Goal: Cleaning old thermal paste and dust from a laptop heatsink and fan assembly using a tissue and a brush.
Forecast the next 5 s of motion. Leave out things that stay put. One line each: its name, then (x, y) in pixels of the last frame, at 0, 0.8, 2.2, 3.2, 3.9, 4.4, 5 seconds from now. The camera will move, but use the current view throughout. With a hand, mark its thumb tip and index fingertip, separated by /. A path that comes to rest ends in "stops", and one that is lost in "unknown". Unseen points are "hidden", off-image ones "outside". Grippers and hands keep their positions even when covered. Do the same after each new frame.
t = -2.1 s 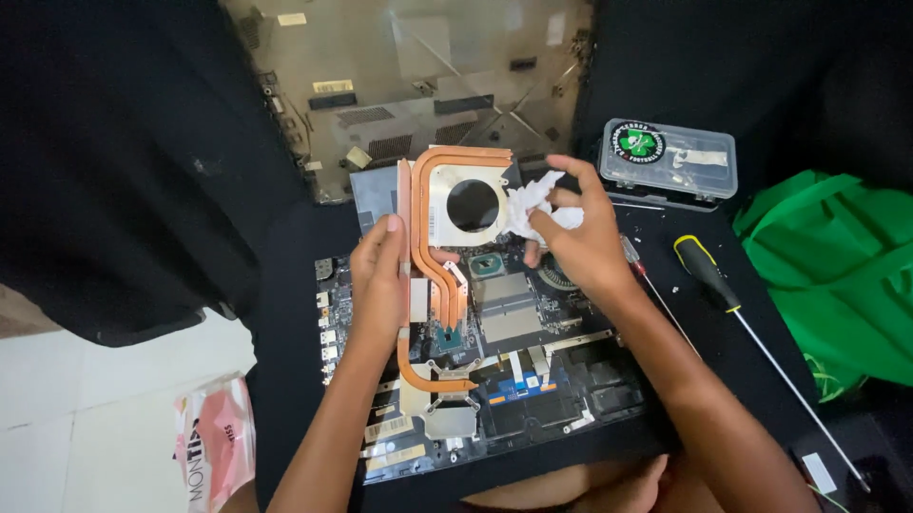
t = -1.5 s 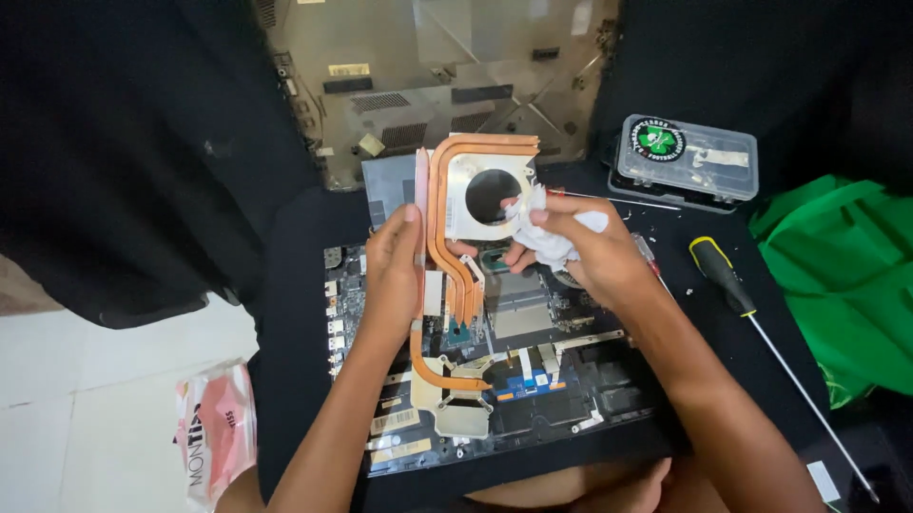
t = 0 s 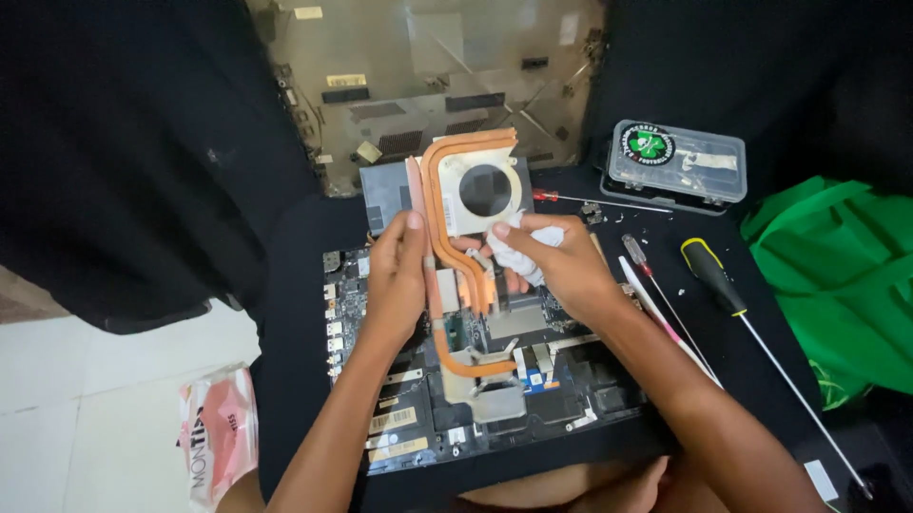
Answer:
copper laptop heatsink assembly: (449, 256) (448, 272) (433, 310) (437, 317) (427, 323) (445, 313) (441, 313)
crumpled white tissue: (519, 249) (557, 198) (460, 291) (466, 288) (446, 314) (529, 234) (471, 309)
left hand: (403, 222)/(434, 236) (426, 218)/(451, 229) (428, 214)/(444, 241) (447, 238)/(469, 246) (448, 251)/(467, 276) stops
right hand: (497, 231)/(490, 250) (546, 195)/(548, 185) (446, 335)/(428, 297) (461, 291)/(438, 279) (455, 321)/(435, 306) (545, 212)/(516, 201) (474, 304)/(453, 298)

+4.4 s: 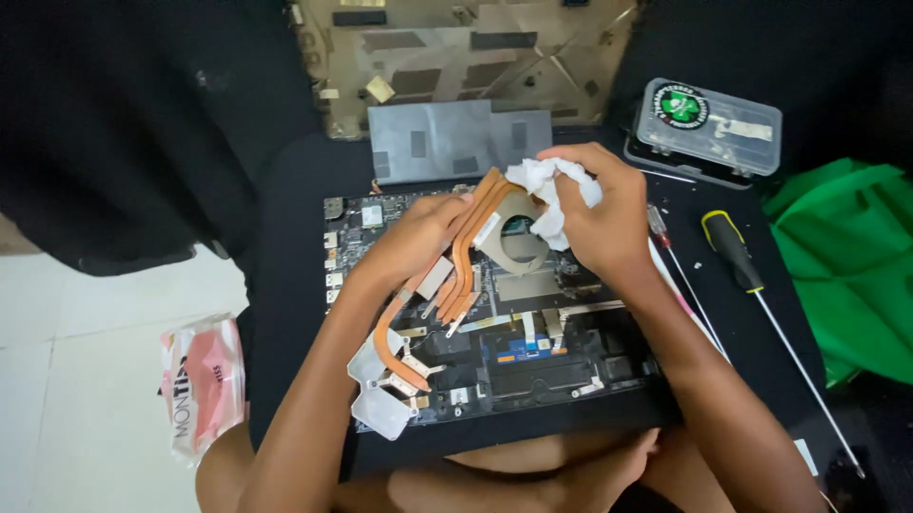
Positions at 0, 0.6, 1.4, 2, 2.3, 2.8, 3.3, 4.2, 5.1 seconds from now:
copper laptop heatsink assembly: (456, 271) (450, 271) (455, 270) (456, 268) (455, 267) (457, 266) (457, 265) (456, 264) (467, 236)
crumpled white tissue: (551, 192) (485, 267) (516, 208) (511, 212) (507, 229) (520, 217) (518, 220) (505, 238) (604, 206)
left hand: (469, 200)/(489, 232) (462, 206)/(486, 232) (468, 209)/(493, 242) (469, 210)/(495, 242) (466, 209)/(493, 240) (471, 209)/(496, 237) (468, 211)/(487, 245) (464, 211)/(485, 237) (426, 157)/(487, 180)
right hand: (570, 170)/(541, 154) (488, 263)/(467, 254) (517, 211)/(514, 198) (517, 210)/(504, 196) (507, 222)/(495, 214) (509, 211)/(501, 195) (511, 211)/(506, 208) (494, 234)/(478, 229) (568, 148)/(559, 191)

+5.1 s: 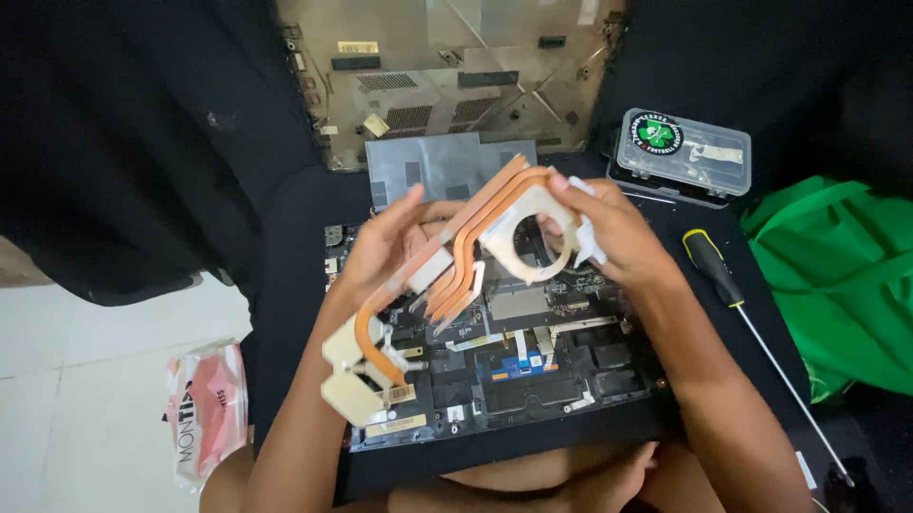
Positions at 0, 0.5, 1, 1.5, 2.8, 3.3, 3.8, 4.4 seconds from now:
copper laptop heatsink assembly: (459, 259) (460, 187) (445, 212) (464, 275) (477, 312) (473, 314) (480, 312) (482, 287)
crumpled white tissue: (586, 228) (589, 218) (580, 202) (531, 232) (550, 223) (553, 221) (552, 214) (549, 247)
left hand: (419, 188)/(477, 206) (451, 223)/(443, 195) (413, 194)/(423, 203) (475, 235)/(463, 257) (496, 287)/(480, 302) (495, 290)/(477, 303) (491, 285)/(478, 302) (463, 216)/(484, 278)
right hand: (550, 175)/(544, 216) (577, 152)/(559, 183) (599, 169)/(598, 175) (519, 223)/(515, 210) (535, 202)/(521, 199) (535, 209)/(526, 201) (539, 205)/(532, 193) (553, 210)/(537, 224)

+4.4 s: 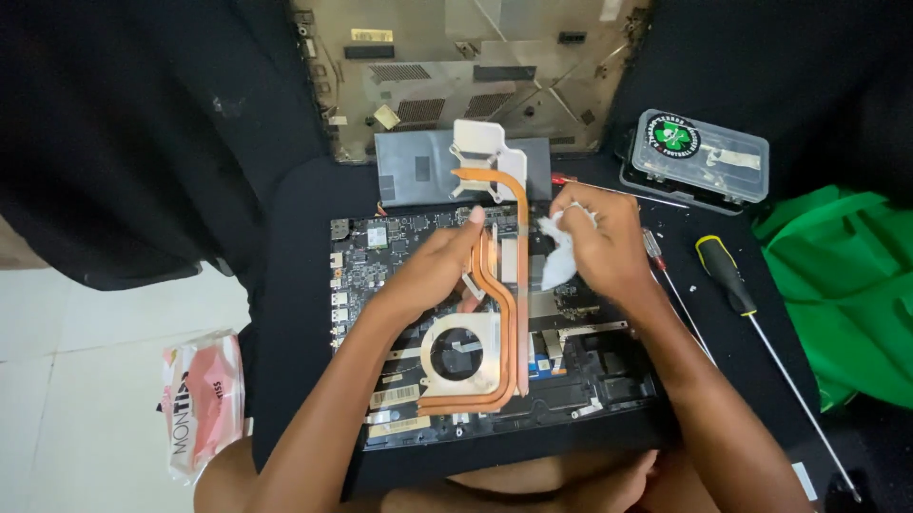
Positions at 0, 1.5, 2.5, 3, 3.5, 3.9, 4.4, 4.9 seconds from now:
copper laptop heatsink assembly: (492, 288) (516, 245) (521, 241) (528, 242) (505, 234) (469, 202) (461, 206) (459, 201)
crumpled white tissue: (561, 249) (568, 229) (569, 225) (580, 221) (592, 201) (521, 244) (482, 285) (529, 240)
left hand: (475, 215)/(494, 278) (502, 266)/(508, 205) (508, 264)/(510, 198) (498, 267)/(503, 186) (480, 211)/(487, 193) (458, 189)/(455, 156) (456, 190)/(451, 160) (446, 192)/(445, 165)
right hand: (566, 212)/(550, 225) (534, 205)/(535, 243) (526, 196)/(537, 244) (526, 190)/(534, 237) (592, 177)/(575, 172) (516, 252)/(502, 238) (487, 291)/(475, 285) (551, 216)/(517, 211)

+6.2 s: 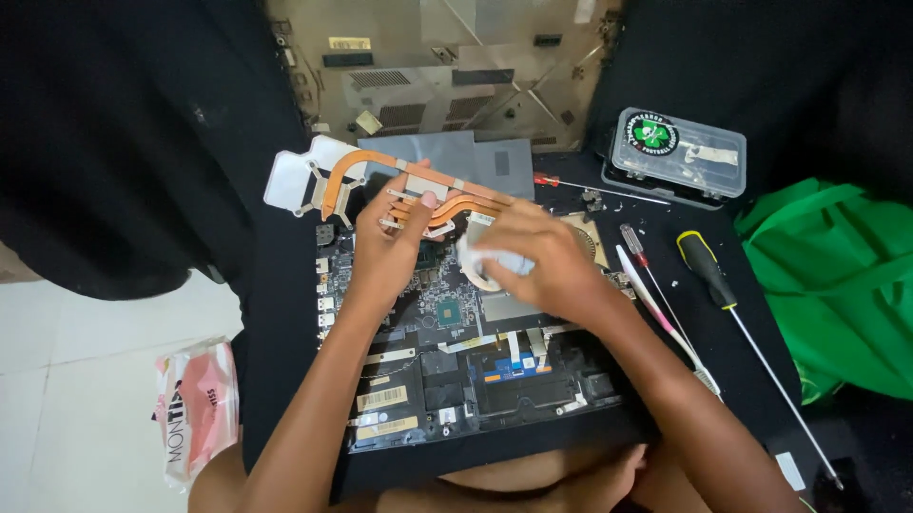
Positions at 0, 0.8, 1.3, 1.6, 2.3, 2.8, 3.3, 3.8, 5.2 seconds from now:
crumpled white tissue: (492, 261) (507, 280) (510, 278) (496, 254) (486, 240) (485, 239) (532, 259) (526, 312) (447, 220)
left hand: (428, 193)/(423, 160) (427, 193)/(425, 161) (428, 197)/(423, 163) (428, 195)/(421, 160) (421, 191)/(415, 161) (421, 197)/(416, 163) (428, 196)/(426, 165) (425, 196)/(423, 170) (408, 184)/(448, 153)
right hand: (480, 259)/(466, 253) (494, 280)/(474, 284) (494, 286)/(479, 285) (480, 249)/(471, 241) (482, 246)/(470, 234) (497, 238)/(482, 234) (538, 253)/(522, 250) (535, 294)/(511, 304) (467, 257)/(449, 229)

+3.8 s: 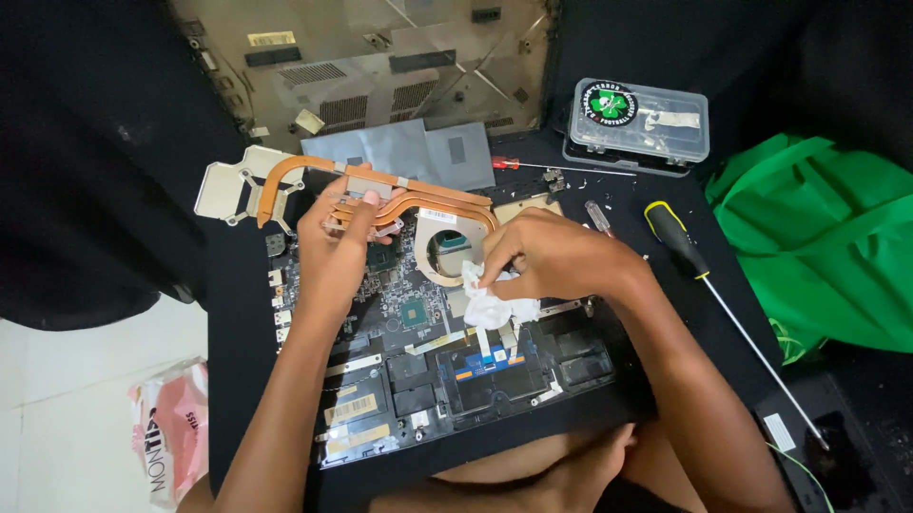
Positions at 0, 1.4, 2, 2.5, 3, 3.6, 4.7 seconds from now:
copper laptop heatsink assembly: (389, 204) (376, 195) (388, 204) (402, 201) (392, 198) (407, 205) (397, 185)
crumpled white tissue: (492, 304) (392, 217) (438, 200) (465, 167) (358, 205) (485, 157) (488, 232)
left hand: (371, 194)/(369, 166) (341, 184)/(387, 146) (374, 192)/(382, 153) (321, 184)/(385, 150) (306, 164)/(375, 148) (361, 183)/(380, 149) (341, 188)/(380, 152)
right hand: (500, 284)/(476, 297) (419, 254)/(395, 227) (473, 199)/(453, 196) (474, 186)/(478, 178) (381, 225)/(375, 231) (492, 142)/(485, 141) (443, 225)/(486, 251)

